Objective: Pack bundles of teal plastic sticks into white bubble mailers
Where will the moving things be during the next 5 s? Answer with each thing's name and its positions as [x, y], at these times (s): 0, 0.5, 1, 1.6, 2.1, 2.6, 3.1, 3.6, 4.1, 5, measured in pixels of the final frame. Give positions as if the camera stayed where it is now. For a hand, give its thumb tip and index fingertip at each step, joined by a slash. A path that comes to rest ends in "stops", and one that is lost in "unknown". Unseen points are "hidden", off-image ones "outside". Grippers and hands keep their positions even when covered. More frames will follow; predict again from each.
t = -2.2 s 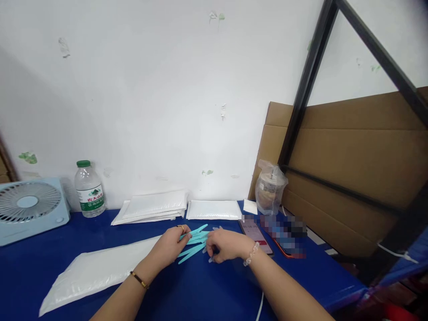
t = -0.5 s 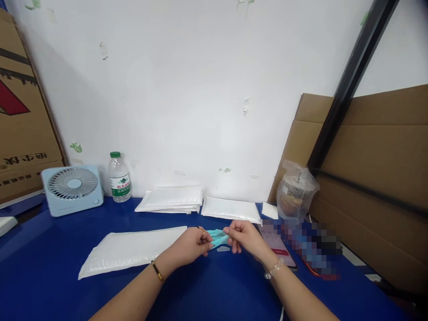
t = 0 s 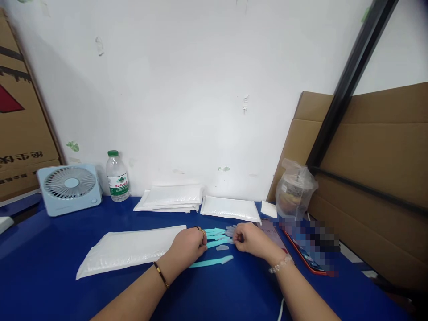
bundle of teal plastic sticks: [215, 239] [216, 240] [216, 242] [215, 242] [215, 243] [216, 243] [217, 245] [216, 253] stops
left hand: [204, 247]/[204, 247] [201, 246]/[202, 249] [208, 251]/[206, 252] [203, 245]/[201, 246] [202, 243]/[201, 245] [208, 247]/[207, 243] [209, 253]/[207, 250] [207, 258]/[205, 257] [205, 237]/[203, 242] [212, 244]/[211, 249]
right hand: [240, 243]/[237, 245] [241, 243]/[238, 248] [241, 242]/[237, 244] [236, 241]/[237, 245] [237, 239]/[237, 242] [234, 242]/[233, 241] [233, 250]/[233, 249] [241, 250]/[238, 250] [240, 242]/[237, 244] [236, 245]/[234, 249]

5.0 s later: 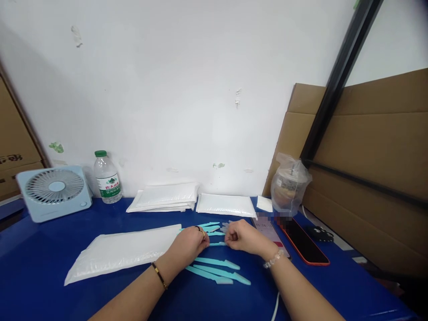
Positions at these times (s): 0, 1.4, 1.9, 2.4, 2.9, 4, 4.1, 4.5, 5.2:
left hand: [207, 242]/[207, 247] [204, 239]/[205, 238] [199, 233]/[200, 238] [205, 234]/[207, 232] [206, 234]/[207, 236] [202, 232]/[203, 234] [204, 234]/[206, 233] [208, 239]/[210, 234] [213, 241]/[208, 224]
right hand: [232, 241]/[229, 246] [228, 234]/[226, 235] [227, 233]/[225, 235] [229, 227]/[227, 229] [230, 228]/[226, 229] [232, 228]/[230, 231] [232, 227]/[228, 230] [232, 229]/[228, 229] [236, 223]/[233, 224]

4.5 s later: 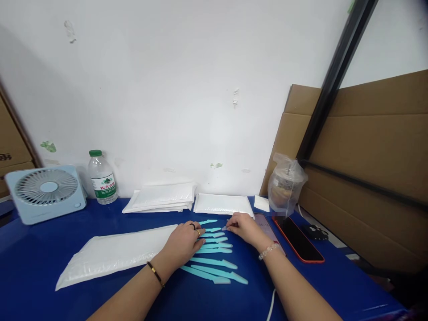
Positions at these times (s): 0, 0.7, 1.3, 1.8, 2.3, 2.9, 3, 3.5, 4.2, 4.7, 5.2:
white bubble mailer: [117, 252] [117, 252] [117, 252] [117, 252] [117, 252] [117, 252] [117, 252] [117, 252] [117, 252] [138, 233] [162, 233]
bundle of teal plastic sticks: [211, 251] [213, 252] [214, 252] [215, 253] [213, 253] [220, 253] [220, 253] [207, 256] [248, 278] [242, 251] [269, 274]
left hand: [205, 239]/[207, 234] [211, 241]/[206, 225] [213, 247]/[210, 228] [213, 248]/[210, 228] [206, 282]/[209, 226] [212, 262]/[214, 254] [217, 261]/[217, 252] [226, 251]/[218, 262] outside/[202, 270] [153, 235]/[156, 211] unknown
right hand: [229, 228]/[226, 229] [234, 223]/[230, 224] [230, 227]/[227, 228] [228, 229]/[225, 230] [227, 256]/[220, 219] [230, 262]/[222, 254] [230, 257]/[223, 250] [198, 243]/[203, 244] [237, 265]/[230, 273] [231, 236]/[225, 249] [236, 256]/[228, 253]

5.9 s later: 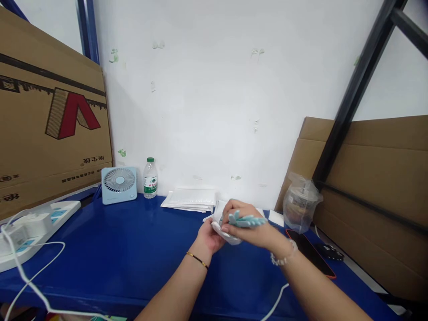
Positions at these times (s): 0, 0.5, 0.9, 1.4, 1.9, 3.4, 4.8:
white bubble mailer: [222, 223] [224, 217] [219, 222] [196, 184] [193, 191] stops
bundle of teal plastic sticks: [245, 221] [224, 217] hidden hidden hidden hidden hidden
white bubble mailer: [254, 210] [254, 210] [254, 210] [254, 210] [239, 208] [245, 219] [180, 239]
bundle of teal plastic sticks: hidden hidden hidden hidden hidden [242, 236] [229, 242]
left hand: [220, 215]/[226, 212] [221, 216]/[225, 208] [212, 213]/[217, 210] [190, 189]/[186, 187] [189, 197]/[187, 197] [235, 206]/[241, 202] [206, 258]/[205, 225]
right hand: [223, 228]/[224, 228] [229, 220]/[227, 207] [236, 223]/[234, 223] [218, 188]/[218, 191] [253, 224]/[243, 206] [245, 224]/[240, 224] [239, 221]/[238, 223]

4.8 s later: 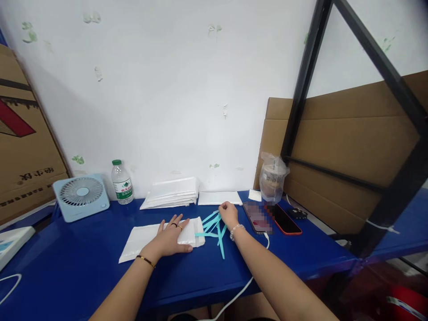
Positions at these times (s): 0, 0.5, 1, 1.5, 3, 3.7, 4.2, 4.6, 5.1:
white bubble mailer: [160, 239] [150, 240] [139, 241] stops
right hand: [221, 208]/[221, 209] [208, 238]/[210, 235] [230, 230]/[225, 221] [222, 219]/[221, 219] [223, 222]/[224, 222] [230, 225]/[231, 222] [228, 220]/[229, 219] [228, 227]/[229, 224] [229, 224]/[229, 222]

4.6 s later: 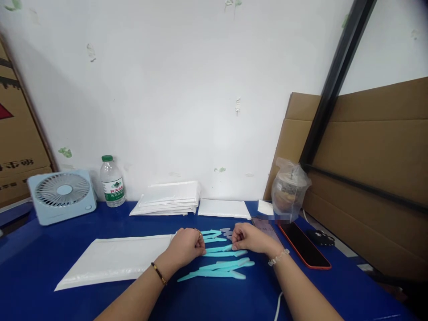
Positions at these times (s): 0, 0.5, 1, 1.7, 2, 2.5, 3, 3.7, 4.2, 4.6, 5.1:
bundle of teal plastic sticks: [217, 256] [216, 253] [213, 252] [213, 252] [216, 253] [216, 249] [214, 246] [210, 243] stops
left hand: [203, 252]/[202, 253] [205, 248]/[204, 246] [198, 242]/[196, 243] [201, 248]/[199, 243] [214, 267]/[210, 262] [212, 253]/[207, 254] [208, 262]/[203, 254] [217, 280]/[214, 271] [210, 246]/[205, 246] [203, 230]/[200, 234] [202, 230]/[201, 232]
right hand: [233, 249]/[235, 246] [234, 246]/[235, 243] [239, 242]/[240, 239] [238, 244]/[240, 241] [247, 269]/[246, 261] [238, 248]/[239, 243] [230, 251]/[232, 247] [234, 238]/[236, 240] [231, 237]/[229, 236] [236, 221]/[234, 224] [229, 226]/[228, 231]

